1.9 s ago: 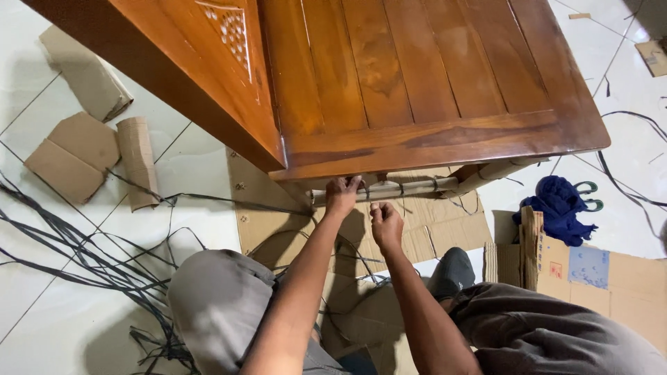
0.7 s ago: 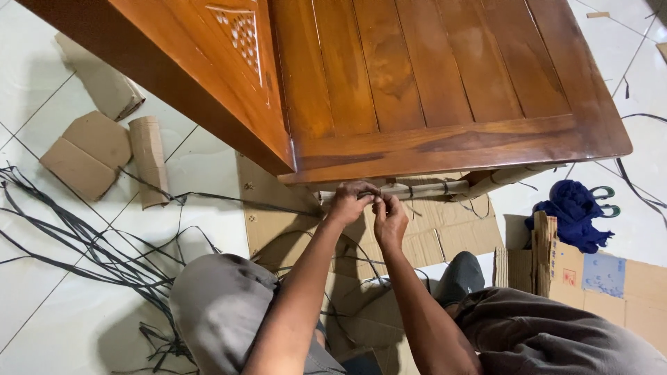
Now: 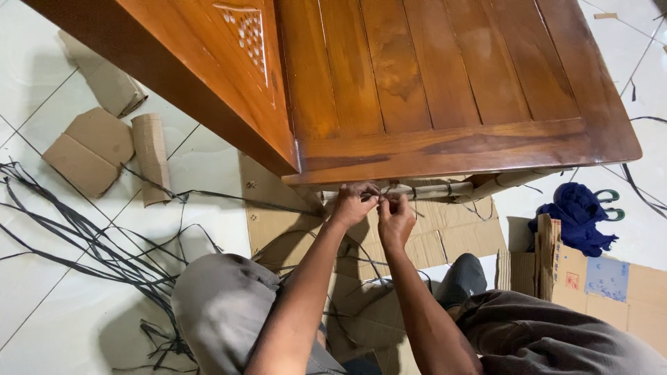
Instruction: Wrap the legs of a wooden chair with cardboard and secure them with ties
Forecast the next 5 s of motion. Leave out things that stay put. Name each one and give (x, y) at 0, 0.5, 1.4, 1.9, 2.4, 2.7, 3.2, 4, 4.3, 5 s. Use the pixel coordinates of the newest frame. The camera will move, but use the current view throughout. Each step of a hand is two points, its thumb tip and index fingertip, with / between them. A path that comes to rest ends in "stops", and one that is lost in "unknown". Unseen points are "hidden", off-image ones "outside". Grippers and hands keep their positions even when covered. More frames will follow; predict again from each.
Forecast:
short black plastic tie: (379, 195) (379, 195) (377, 194) (377, 193) (377, 196) (376, 196) (377, 194) (380, 210) stops
left hand: (374, 199)/(377, 196) (374, 200)/(377, 197) (373, 199)/(374, 196) (370, 196)/(372, 194) (371, 193)/(373, 191) (371, 192)/(372, 190) (372, 191)/(372, 189) (366, 192)/(370, 184) (356, 209)/(363, 197) (298, 271)/(302, 269)
right hand: (387, 198)/(388, 199) (380, 202)/(382, 203) (377, 200)/(376, 199) (378, 200)/(377, 200) (380, 208)/(379, 210) (382, 210)/(380, 214) (394, 207)/(390, 212) (381, 248)/(382, 249) (379, 255)/(379, 253) (310, 276)/(313, 273)

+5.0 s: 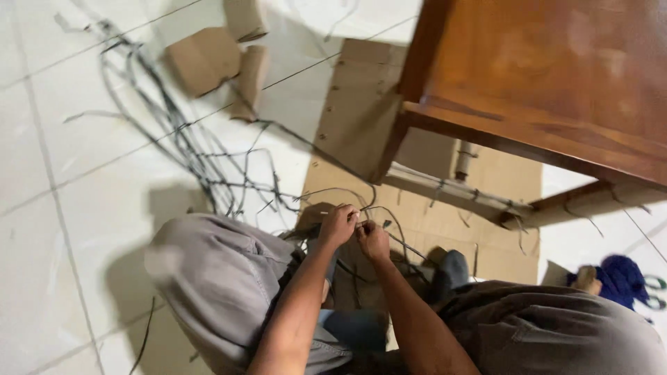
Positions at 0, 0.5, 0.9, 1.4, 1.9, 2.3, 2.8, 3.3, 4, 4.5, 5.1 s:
short gray-black plastic tie: hidden hidden hidden hidden hidden (229, 235) (279, 220) (358, 194) (410, 203) (406, 187) (404, 177)
left hand: (355, 216)/(357, 216) (288, 236)/(290, 235) (281, 235)/(282, 233) (261, 247)/(251, 251) (251, 248)/(240, 255) (238, 238)/(231, 231) (277, 214)/(270, 211) (354, 213)/(349, 207) (401, 181)/(409, 164) (398, 172)/(402, 165) (406, 171)/(398, 170)
right hand: (359, 228)/(360, 229) (296, 237)/(298, 239) (289, 245)/(290, 244) (277, 255)/(286, 252) (278, 257)/(285, 254) (282, 250)/(286, 251) (286, 209)/(287, 214) (357, 201)/(359, 209) (411, 210)/(410, 217) (411, 192)/(407, 190) (403, 177)/(405, 178)

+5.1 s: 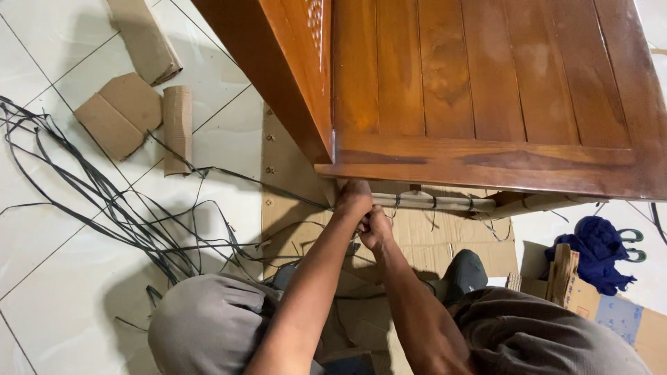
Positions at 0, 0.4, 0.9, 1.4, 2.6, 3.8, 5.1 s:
short gray-black plastic tie: (369, 207) (369, 203) (370, 197) (372, 197) (379, 188) (375, 200) (373, 198)
right hand: (368, 208)/(370, 210) (370, 208)/(368, 211) (370, 213)/(366, 217) (372, 207)/(371, 210) (386, 172)/(383, 180) (386, 204)/(390, 204) (375, 211)/(376, 211)

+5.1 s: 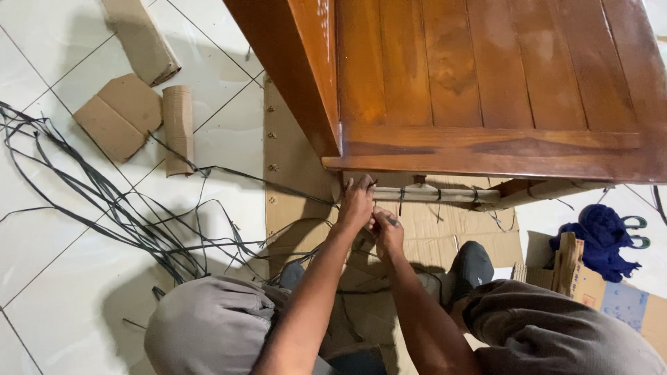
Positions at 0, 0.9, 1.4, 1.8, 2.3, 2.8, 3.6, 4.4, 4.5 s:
right hand: (376, 211)/(376, 211) (370, 215)/(367, 218) (374, 210)/(377, 211) (377, 204)/(376, 204) (378, 201)/(381, 200) (377, 198)/(375, 198) (378, 194)/(374, 204) (374, 198)/(373, 204) (374, 199)/(373, 206)

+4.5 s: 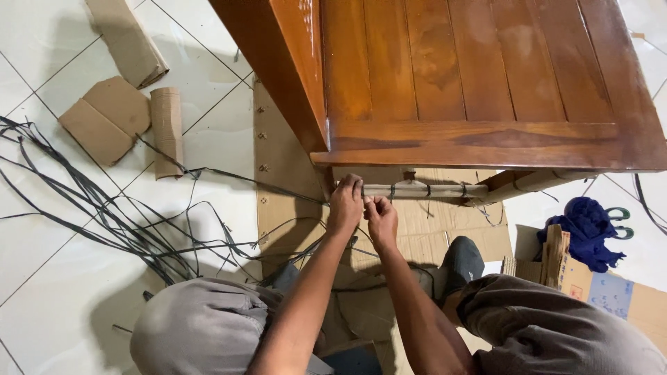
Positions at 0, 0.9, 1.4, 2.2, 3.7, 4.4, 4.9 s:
left hand: (360, 182)/(362, 184) (363, 184)/(361, 187) (359, 181)/(358, 184) (360, 196)/(361, 193) (355, 201)/(361, 192) stops
right hand: (366, 197)/(366, 203) (363, 209)/(360, 212) (365, 211)/(360, 215) (365, 208)/(369, 211) (366, 197)/(364, 201) (367, 198)/(369, 198) (361, 201)/(362, 199)

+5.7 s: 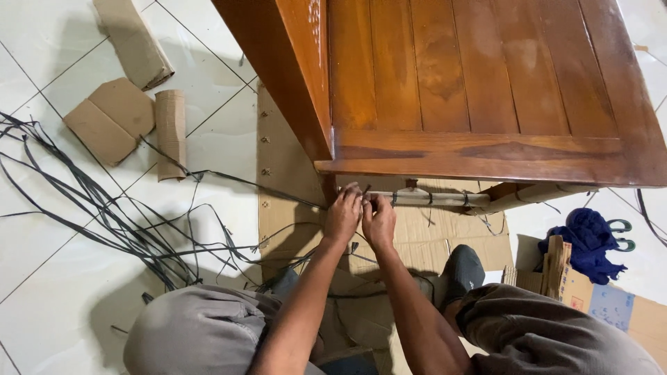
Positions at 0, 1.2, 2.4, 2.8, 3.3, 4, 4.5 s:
long black plastic strap: (261, 187) (261, 187) (261, 187) (261, 187) (261, 187) (259, 188) (255, 200)
left hand: (358, 199)/(361, 194) (357, 200)/(361, 197) (358, 198)/(359, 190) (359, 196)/(359, 192) (360, 196)/(360, 193) (340, 246)/(345, 223) (340, 268)/(336, 240)
right hand: (366, 203)/(365, 203) (364, 201)/(364, 199) (368, 211)/(368, 213) (368, 212)/(368, 215) (369, 220)/(371, 225) (375, 247)/(378, 247) (368, 260)/(376, 246)

